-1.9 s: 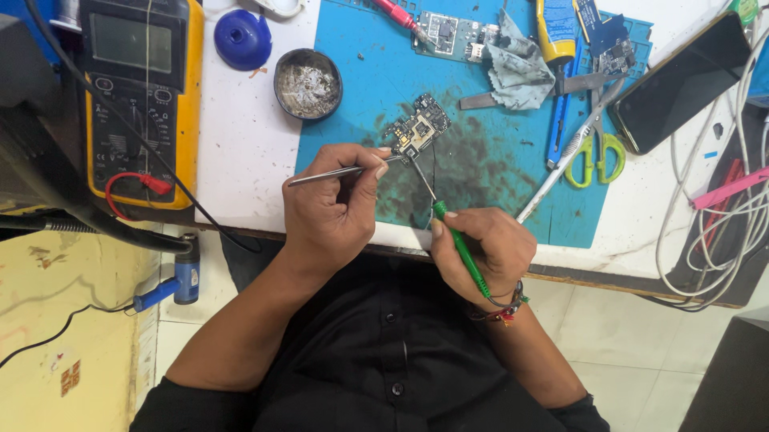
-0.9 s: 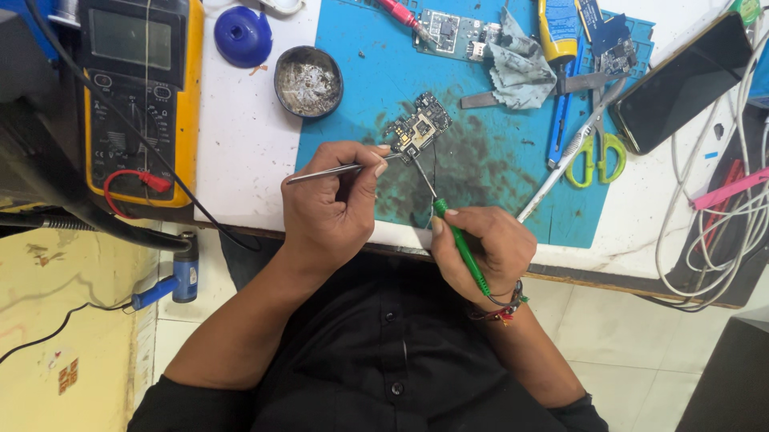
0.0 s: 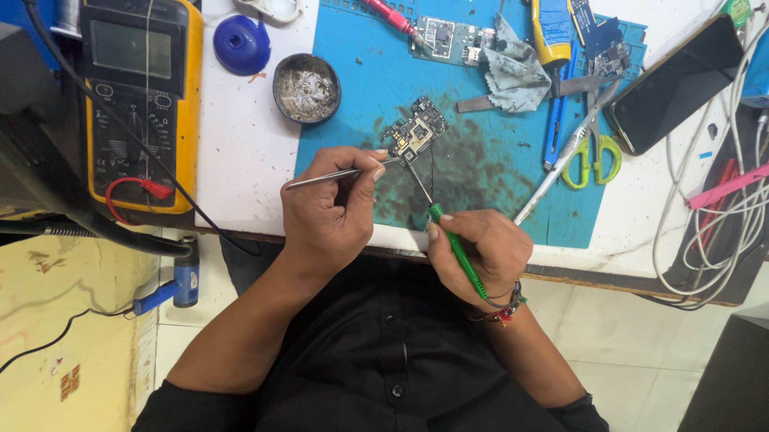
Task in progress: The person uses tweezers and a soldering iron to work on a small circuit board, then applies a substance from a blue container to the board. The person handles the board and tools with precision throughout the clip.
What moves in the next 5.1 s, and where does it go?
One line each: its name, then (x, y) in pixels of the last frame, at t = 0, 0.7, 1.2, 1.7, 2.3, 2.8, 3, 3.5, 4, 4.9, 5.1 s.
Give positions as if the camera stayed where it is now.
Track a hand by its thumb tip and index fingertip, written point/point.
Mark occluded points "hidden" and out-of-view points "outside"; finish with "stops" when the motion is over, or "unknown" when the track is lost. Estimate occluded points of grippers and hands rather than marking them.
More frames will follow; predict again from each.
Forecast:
metal tweezers: (341, 174) (341, 174) (331, 160) (333, 168) (341, 170) (351, 169) stops
green-handled soldering iron: (449, 232) (459, 230) (461, 202) (442, 157) (484, 159) (469, 230) (466, 223) stops
small black circuit board: (415, 131) (415, 131) (415, 131) (406, 133) (397, 133) stops
left hand: (378, 166)/(367, 164) (375, 167)/(366, 165) (363, 154)/(356, 145) (368, 164)/(357, 157) (377, 166)/(373, 145) (388, 162)/(387, 148) stops
right hand: (436, 221)/(446, 220) (446, 218)/(459, 215) (437, 202)/(448, 165) (410, 176)/(429, 119) (468, 165)/(492, 110) (456, 219)/(470, 214) (451, 216)/(463, 210) stops

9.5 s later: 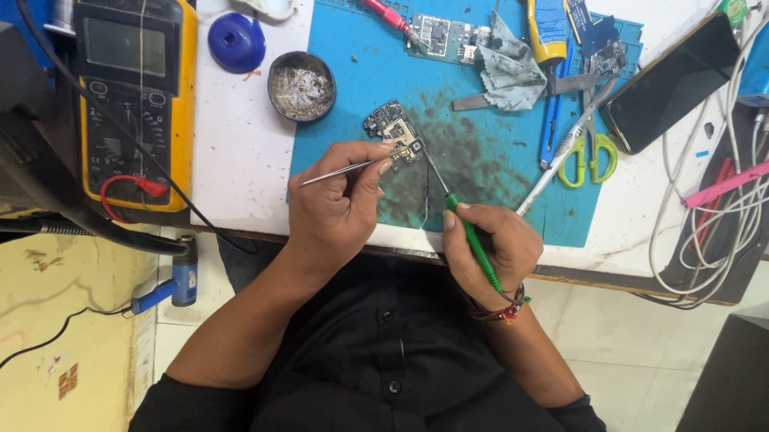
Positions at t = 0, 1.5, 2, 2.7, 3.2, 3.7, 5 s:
metal tweezers: (351, 168) (352, 169) (350, 168) (353, 167) (350, 168) (348, 168) (302, 162)
green-handled soldering iron: (465, 222) (462, 225) (459, 226) (460, 219) (462, 220) (459, 225) (445, 157)
small black circuit board: (394, 132) (394, 132) (394, 132) (394, 132) (394, 132) (394, 132) (386, 147)
left hand: (387, 162)/(383, 149) (387, 161)/(384, 150) (386, 160)/(382, 148) (386, 159)/(382, 145) (386, 159)/(383, 145) (384, 160)/(381, 146) (335, 156)/(321, 141)
right hand: (453, 211)/(465, 208) (447, 215)/(459, 210) (444, 216)/(457, 212) (445, 211)/(459, 205) (448, 209)/(461, 205) (445, 214)/(457, 212) (418, 157)/(423, 121)

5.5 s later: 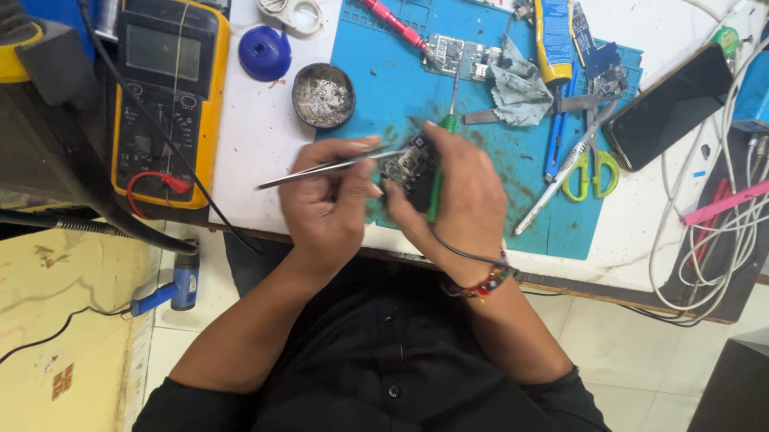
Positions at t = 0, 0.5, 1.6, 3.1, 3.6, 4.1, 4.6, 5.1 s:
metal tweezers: (330, 168) (358, 171) (359, 171) (350, 166) (350, 171) (333, 160) (437, 140) (430, 101)
green-handled soldering iron: (441, 158) (478, 213) (476, 211) hidden hidden hidden hidden hidden
small black circuit board: (408, 162) (415, 164) (415, 164) (415, 164) (415, 164) (416, 171) (421, 179) (425, 170)
left hand: (368, 164)/(357, 150) (391, 163)/(389, 154) (391, 163)/(390, 154) (384, 166)/(374, 150) (385, 168)/(377, 152) (359, 158)/(355, 138) (424, 126)/(448, 79) (359, 154)/(341, 136)
right hand: (396, 189)/(430, 128) (470, 211)/(472, 195) (465, 205)/(472, 198) unknown

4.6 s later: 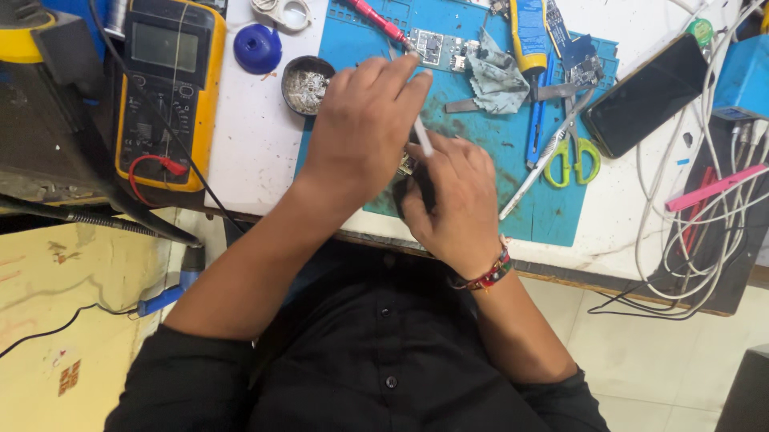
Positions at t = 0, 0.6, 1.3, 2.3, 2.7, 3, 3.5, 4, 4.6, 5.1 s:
metal tweezers: (418, 126) (412, 90) stops
round black flux tin: (306, 86) (306, 86) (326, 82) (355, 89) stops
round blue wick dispenser: (257, 48) (257, 48) (257, 48) (269, 60) (278, 92) (272, 104) (321, 243) (220, 236) (346, 101) (347, 107)
dark grey soldering iron: hidden hidden hidden hidden hidden hidden hidden hidden (449, 172) (432, 162)
left hand: (405, 112)/(424, 67) (346, 139)/(328, 121) (348, 113)/(295, 56) (281, 73)/(259, 38) (298, 114)/(260, 69) (299, 118)/(258, 85) (287, 248)/(327, 214) (238, 278)/(216, 207) (353, 124)/(350, 81) (352, 126)/(351, 84)
right hand: (412, 185)/(415, 143) (421, 187)/(439, 157) stops

